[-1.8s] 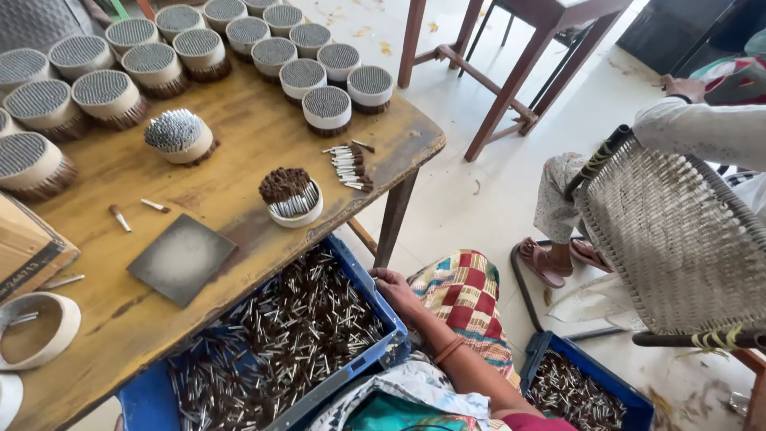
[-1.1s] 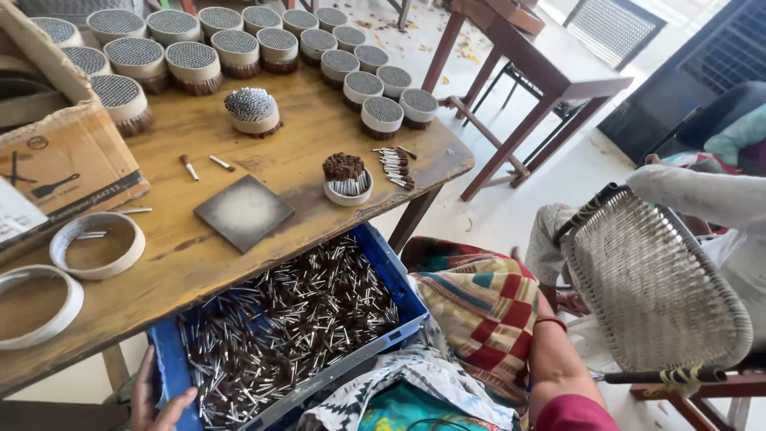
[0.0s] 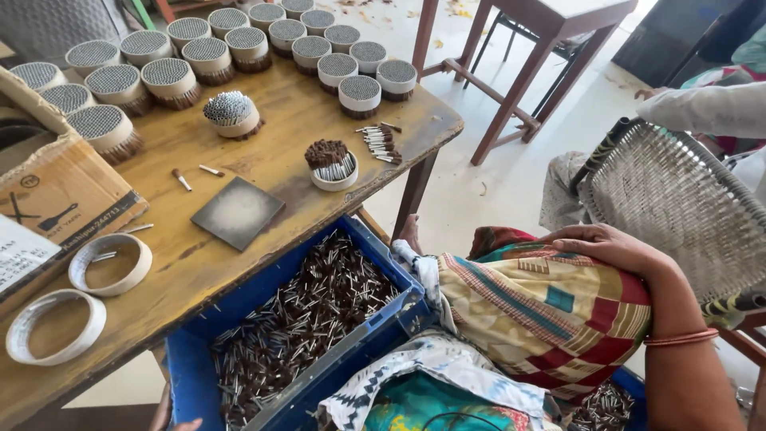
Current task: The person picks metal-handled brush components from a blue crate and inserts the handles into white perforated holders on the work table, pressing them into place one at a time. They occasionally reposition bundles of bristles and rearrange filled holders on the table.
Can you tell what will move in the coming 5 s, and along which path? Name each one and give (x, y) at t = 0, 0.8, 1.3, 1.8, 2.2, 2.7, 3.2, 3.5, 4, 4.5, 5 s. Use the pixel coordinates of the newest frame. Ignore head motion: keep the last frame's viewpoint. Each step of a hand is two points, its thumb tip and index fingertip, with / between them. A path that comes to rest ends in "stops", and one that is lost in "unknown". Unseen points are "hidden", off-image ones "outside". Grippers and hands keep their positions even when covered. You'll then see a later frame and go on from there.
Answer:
blue crate of brush components: (297, 326) (304, 332) (322, 306) (338, 307) (339, 287) (336, 278) (326, 276) stops
handful of metal-handled brush components: hidden hidden hidden hidden hidden hidden (380, 224) (377, 228) (356, 248) (372, 244) (368, 217)
left hand: (194, 417)/(175, 369) (203, 402)/(177, 365) (245, 343)/(222, 306) (263, 313)/(246, 282) (385, 224)/(344, 199) (373, 257)/(358, 222) (383, 244)/(373, 229) (391, 243)/(387, 235) (376, 251)/(370, 251) (390, 250)/(383, 237) (367, 211)/(377, 218)
right hand: (555, 246)/(548, 243) (403, 247)/(410, 247) (414, 215)/(409, 214) (437, 234)/(441, 206) (438, 227)/(440, 198) (438, 221)/(438, 196) (415, 215)/(414, 173) (390, 216)/(384, 209) (517, 151)/(506, 134) (429, 202)/(417, 181) (391, 223)/(382, 214)

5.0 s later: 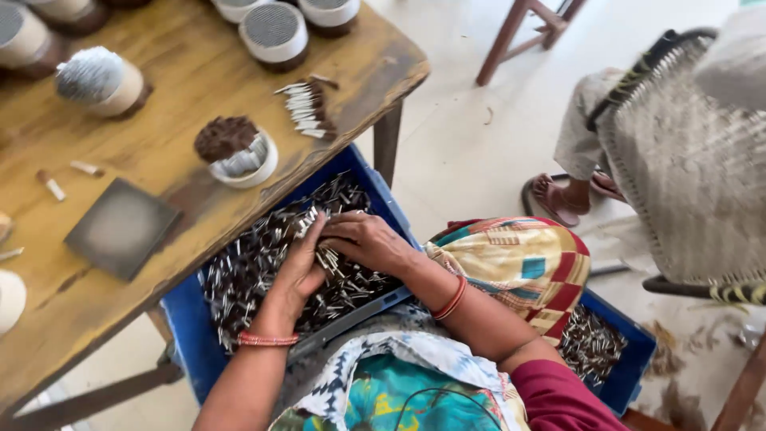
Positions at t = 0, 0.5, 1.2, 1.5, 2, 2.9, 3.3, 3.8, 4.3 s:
left hand: (316, 217)/(333, 220) (352, 243)/(346, 232) (352, 242)/(339, 226) (322, 213)/(331, 215) (337, 229)/(339, 223) (311, 211)/(329, 213) (340, 234)/(322, 215) (331, 224)/(329, 215) (320, 216)/(333, 217)
right hand: (339, 240)/(325, 231) (340, 227)/(333, 221) (336, 231)/(324, 224) (325, 243)/(318, 232) (339, 220)/(330, 211) (322, 253)/(311, 240) (325, 245)/(312, 234) (324, 236)/(314, 222) (337, 231)/(322, 224)

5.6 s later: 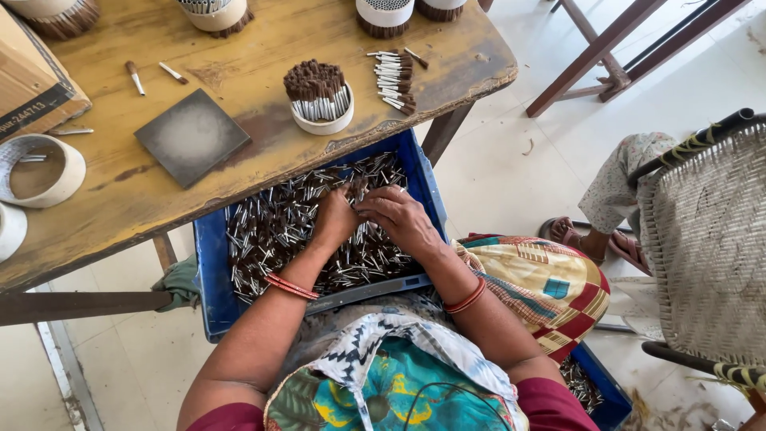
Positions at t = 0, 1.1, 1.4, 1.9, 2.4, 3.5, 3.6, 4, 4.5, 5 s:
handful of metal-handled brush components: (356, 194) (355, 194) (357, 191) (365, 202) (355, 203) (360, 198) (358, 199) (363, 206) (360, 196) (360, 211)
left hand: (373, 214)/(360, 190) (373, 202)/(374, 192) (372, 195)/(375, 192) (369, 197)/(373, 193) (354, 182)/(363, 189) (375, 214)/(368, 202) (376, 208)/(371, 199) (376, 211)/(375, 196) (373, 210)/(364, 194) (385, 226)/(387, 207)
right hand: (367, 215)/(361, 202) (379, 205)/(374, 190) (363, 224)/(367, 183) (387, 202)/(378, 190) (368, 240)/(352, 228) (373, 220)/(368, 204) (378, 214)/(375, 200) (358, 231)/(357, 189) (369, 224)/(364, 210) (358, 245)/(353, 194)

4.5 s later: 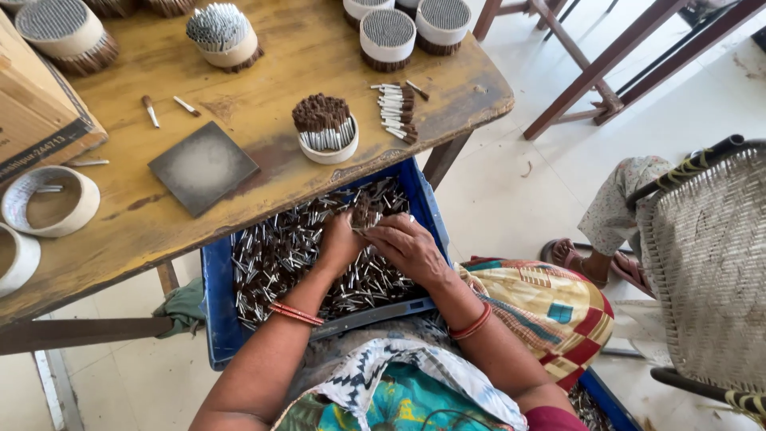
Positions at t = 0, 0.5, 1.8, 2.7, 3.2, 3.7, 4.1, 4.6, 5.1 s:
handful of metal-handled brush components: (364, 218) (364, 232) (356, 215) (366, 233) (363, 223) (364, 225) (356, 219) (355, 224) (366, 218)
left hand: (377, 231)/(367, 215) (388, 247)/(390, 228) (370, 213)/(369, 214) (374, 235)/(378, 222) (377, 238)/(375, 220) (377, 239)/(374, 225) (374, 223)/(376, 217) (360, 204)/(368, 207) (381, 229)/(380, 217)
right hand: (373, 245)/(368, 232) (362, 266)/(358, 216) (373, 238)/(371, 224) (361, 257)/(365, 208) (371, 233)/(367, 217) (372, 235)/(364, 215) (377, 240)/(366, 228) (369, 240)/(357, 230) (392, 208)/(386, 195)

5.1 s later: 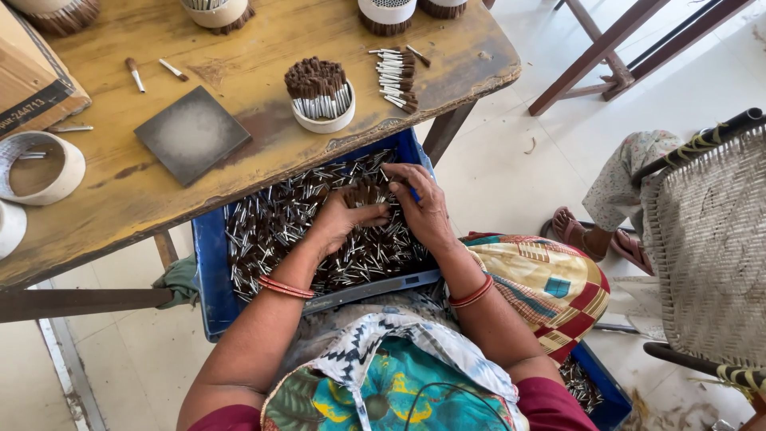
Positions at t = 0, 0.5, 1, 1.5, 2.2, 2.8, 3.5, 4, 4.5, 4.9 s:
handful of metal-handled brush components: (366, 195) (359, 194) (355, 188) (357, 193) (358, 211) (359, 198) (356, 193) (361, 196) (364, 198) (362, 213)
left hand: (382, 207)/(381, 194) (379, 205)/(377, 198) (370, 196)/(369, 189) (377, 199)/(377, 188) (383, 226)/(387, 210) (362, 181)/(368, 181) (374, 203)/(370, 189) (373, 199)/(374, 186) (379, 203)/(382, 191) (380, 219)/(383, 202)
right hand: (393, 185)/(387, 171) (378, 206)/(371, 194) (379, 215)/(368, 204) (403, 189)/(390, 172) (360, 243)/(346, 192) (367, 231)/(345, 222) (375, 205)/(373, 187) (370, 211)/(370, 191) (392, 186)/(387, 180) (357, 238)/(353, 182)

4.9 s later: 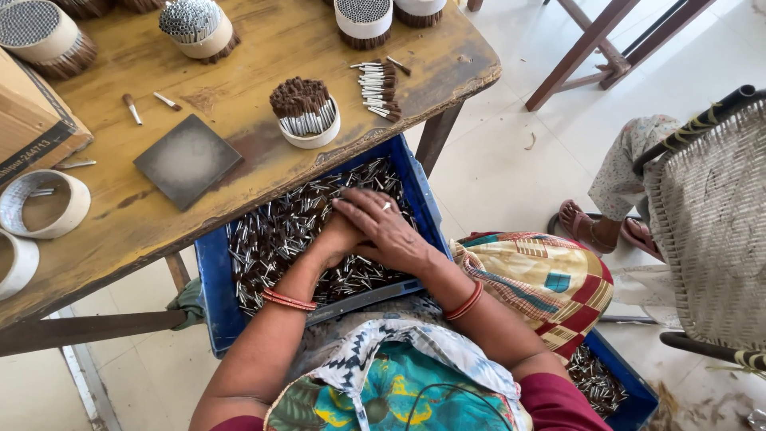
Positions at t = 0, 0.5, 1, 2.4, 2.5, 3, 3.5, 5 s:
handful of metal-handled brush components: (357, 224) (348, 209) (355, 221) (347, 213) (353, 218) (343, 216) (350, 210) (365, 223)
left hand: (377, 228)/(379, 211) (362, 215)/(364, 207) (372, 230)/(373, 212) (360, 206)/(358, 199) (373, 227)/(376, 209) (355, 209)/(358, 201) (346, 193)/(358, 192) (365, 208)/(371, 203)
right hand: (351, 249)/(341, 195) (368, 236)/(355, 223) (358, 249)/(351, 197) (356, 236)/(355, 215) (348, 251)/(348, 205) (358, 241)/(343, 198) (357, 234)/(355, 222) (374, 221)/(374, 215)

